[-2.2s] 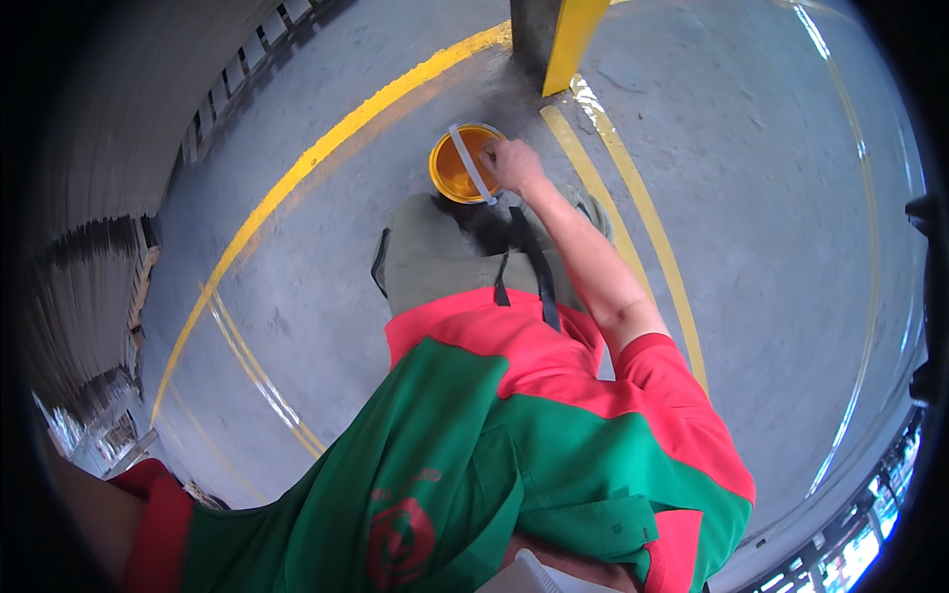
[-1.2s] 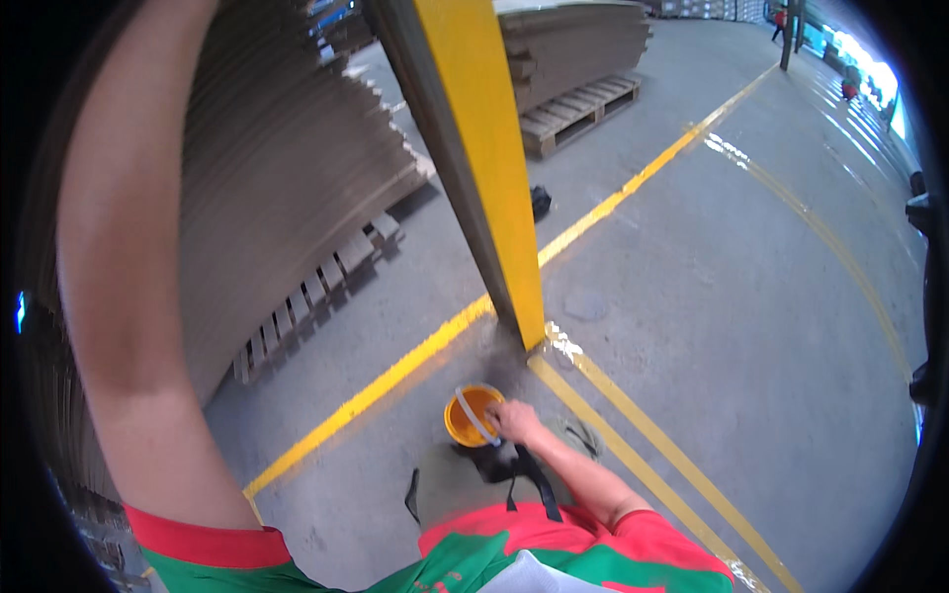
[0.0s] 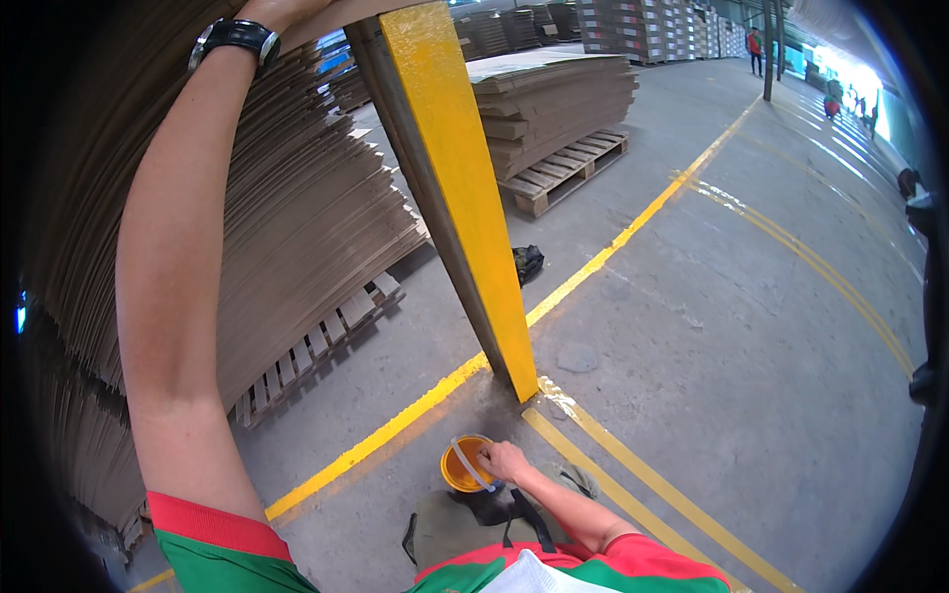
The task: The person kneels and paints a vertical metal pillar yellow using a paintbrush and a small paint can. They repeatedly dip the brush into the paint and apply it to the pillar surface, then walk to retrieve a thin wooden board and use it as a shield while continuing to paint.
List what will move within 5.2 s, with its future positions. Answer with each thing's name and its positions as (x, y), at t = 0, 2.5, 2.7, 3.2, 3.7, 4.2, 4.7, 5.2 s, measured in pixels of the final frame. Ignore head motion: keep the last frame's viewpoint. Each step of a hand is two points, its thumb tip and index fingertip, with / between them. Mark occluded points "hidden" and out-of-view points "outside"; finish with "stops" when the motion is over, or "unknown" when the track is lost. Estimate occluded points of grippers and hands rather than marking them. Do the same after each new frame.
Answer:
wooden-handled paintbrush: (482, 455) (503, 104) (465, 48) (480, 51) (456, 47) (498, 40) (455, 42) (514, 41)
thin brown board strip: (353, 13) (342, 17) (360, 10) (368, 7) (376, 3) outside stops
right hand: (478, 456)/(481, 453) (577, 133)/(552, 123) (531, 59)/(506, 53) (538, 61)/(510, 58) (511, 56)/(490, 53) (544, 54)/(522, 50) (516, 55)/(490, 52) (564, 64)/(541, 54)

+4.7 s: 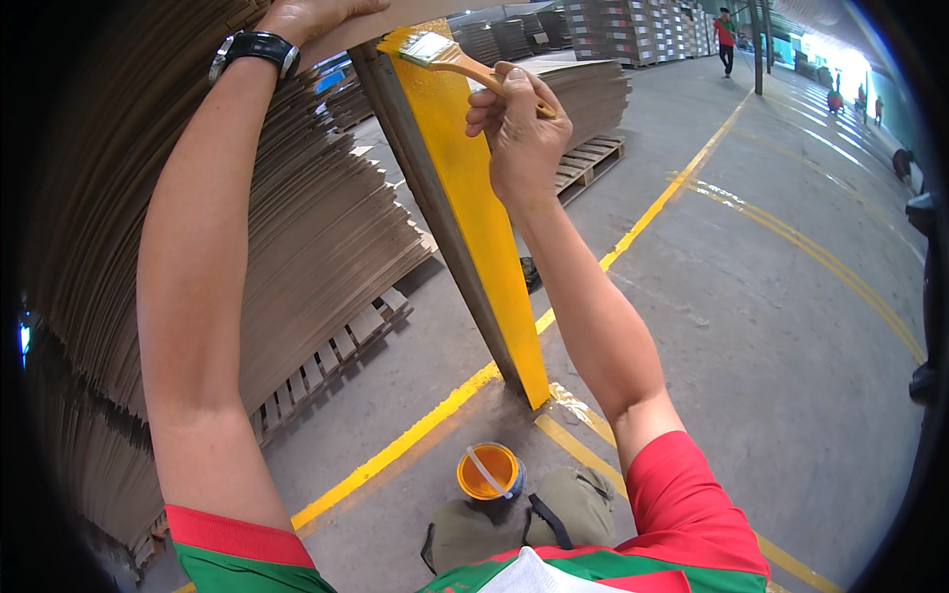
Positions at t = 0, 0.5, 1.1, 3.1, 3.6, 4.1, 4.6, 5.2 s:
wooden-handled paintbrush: (460, 62) (515, 59) (426, 87) (539, 379) (548, 209) (617, 322) (560, 384) (536, 425)
thin brown board strip: (393, 16) (397, 16) (374, 27) hidden (259, 60) (263, 432) (301, 493) (355, 432)
right hand: (519, 74)/(493, 71) (564, 80)/(541, 71) (478, 96)/(456, 89) (561, 379)/(553, 378) (596, 238)/(581, 224) (657, 347)/(644, 333) (606, 385)/(588, 382) (609, 389)/(582, 405)

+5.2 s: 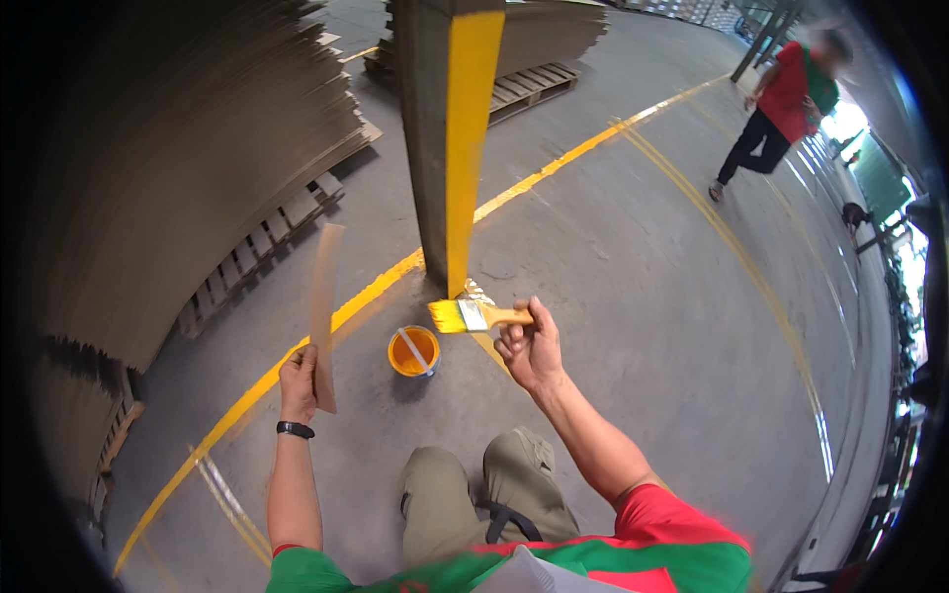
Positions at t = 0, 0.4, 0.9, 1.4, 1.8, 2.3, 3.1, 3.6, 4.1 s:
wooden-handled paintbrush: (486, 316) (546, 364) (482, 280) (432, 153) (356, 88) (213, 14) (360, 201) (397, 235) (389, 245)
thin brown board strip: (322, 314) (191, 362) (142, 207) (261, 23) outside outside (549, 9) outside outside
left hand: (308, 347)/(314, 349) (174, 424)/(176, 419) (90, 263)/(94, 260) (179, 36)/(186, 27) outside outside outside outside outside
right hand: (537, 299)/(519, 307) (619, 346)/(593, 355) (608, 337)/(568, 333) (541, 280)/(502, 272) (513, 357)/(488, 329) (288, 315)/(304, 284) (379, 330)/(368, 307) (408, 327)/(396, 305) (405, 338)/(393, 318)

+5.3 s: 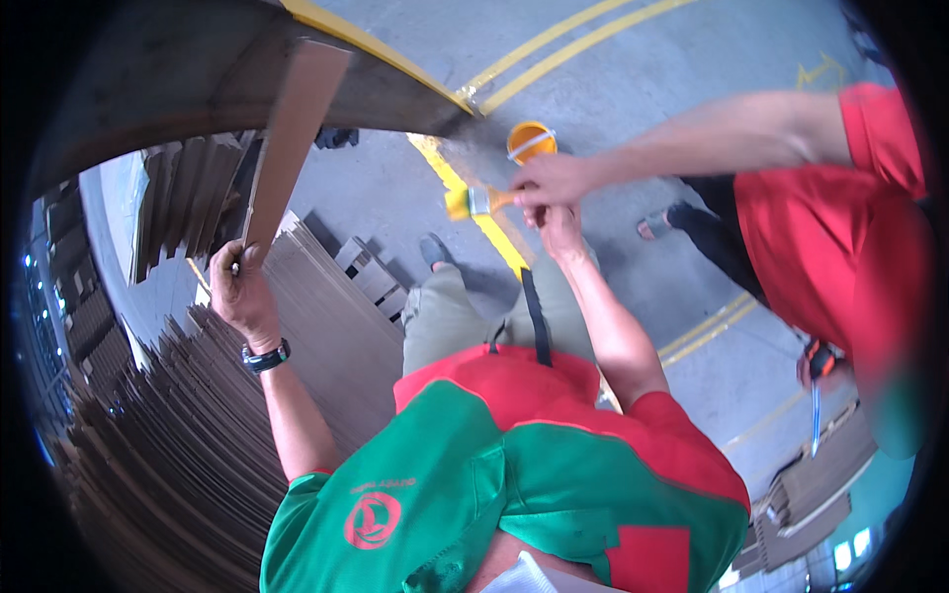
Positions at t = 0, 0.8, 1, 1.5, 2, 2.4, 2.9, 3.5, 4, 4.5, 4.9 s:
wooden-handled paintbrush: (491, 200) (216, 182) stops
thin brown board strip: (288, 145) (221, 169) (198, 221) (221, 248) (251, 248) (267, 254) (272, 251) (260, 233) (259, 157) (240, 57) (249, 48)
left hand: (251, 249)/(239, 248) (189, 269)/(177, 267) (201, 308)/(193, 308) (228, 319)/(222, 317) (250, 317)/(244, 314) (264, 318)/(259, 314) (269, 314)/(266, 311) (254, 301)/(249, 299) (218, 247)/(204, 244) (186, 163)/(174, 151) (199, 144)/(188, 133)
right hand: (539, 186)/(527, 192) (545, 231)/(535, 218) (539, 250)/(534, 240) (520, 237)/(516, 227) (523, 236)/(520, 229) (525, 236)/(523, 226) (524, 238)/(523, 230) (515, 232)/(519, 230) (494, 225)/(496, 217) (482, 228)/(484, 220) (489, 234)/(490, 227)

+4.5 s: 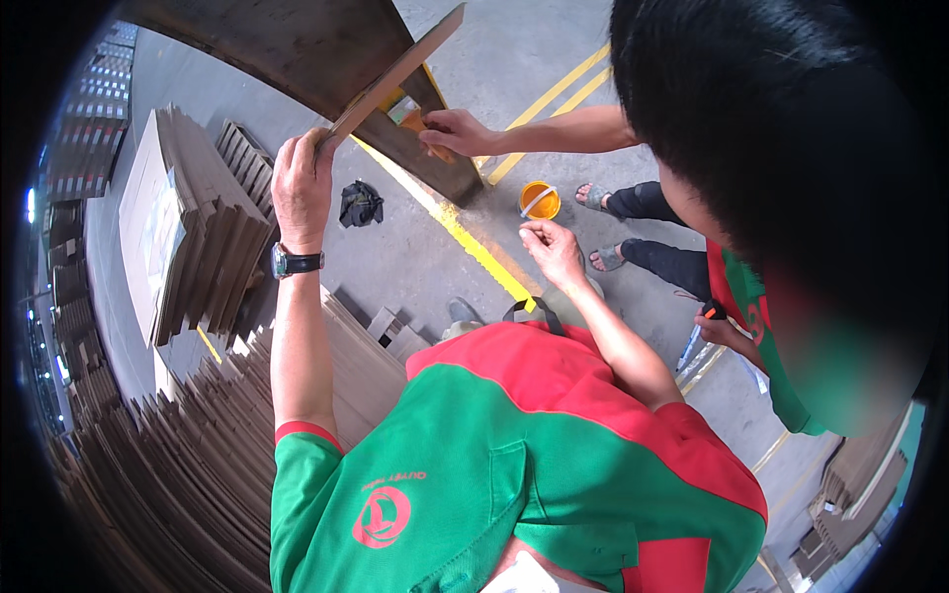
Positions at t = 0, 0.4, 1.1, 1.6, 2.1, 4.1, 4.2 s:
wooden-handled paintbrush: (417, 122) (417, 122) (417, 122) (417, 122) (417, 122) (560, 131) (561, 117)
thin brown board strip: (391, 80) (388, 80) (388, 78) (389, 79) (389, 78) (343, 90) (348, 89)
left hand: (331, 141)/(323, 131) (336, 137)/(328, 127) (335, 133)/(324, 123) (338, 132)/(329, 121) (326, 133)/(320, 121) (297, 160)/(285, 147) (300, 157)/(287, 144)
right hand: (524, 234)/(523, 230) (528, 242)/(527, 239) (531, 244)/(531, 242) (533, 242)/(533, 240) (587, 231)/(591, 224) (545, 184)/(554, 181) (544, 164)/(553, 160)

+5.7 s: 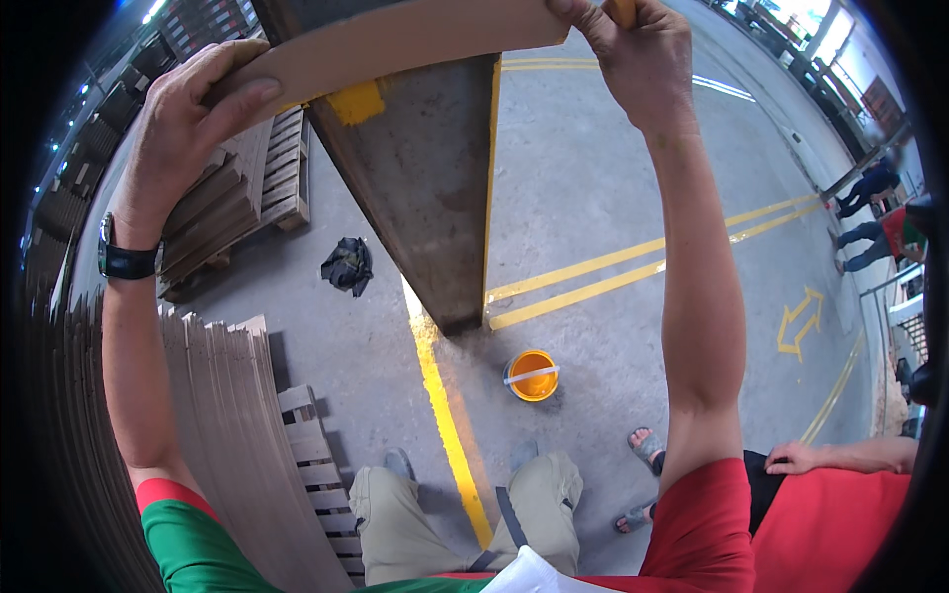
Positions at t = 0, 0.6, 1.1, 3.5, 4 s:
wooden-handled paintbrush: (624, 10) outside (626, 16) (561, 390) (543, 379)
right hand: outside/(564, 8) outside/(570, 12) outside/(570, 13) (569, 393)/(576, 389) (538, 380)/(546, 373)

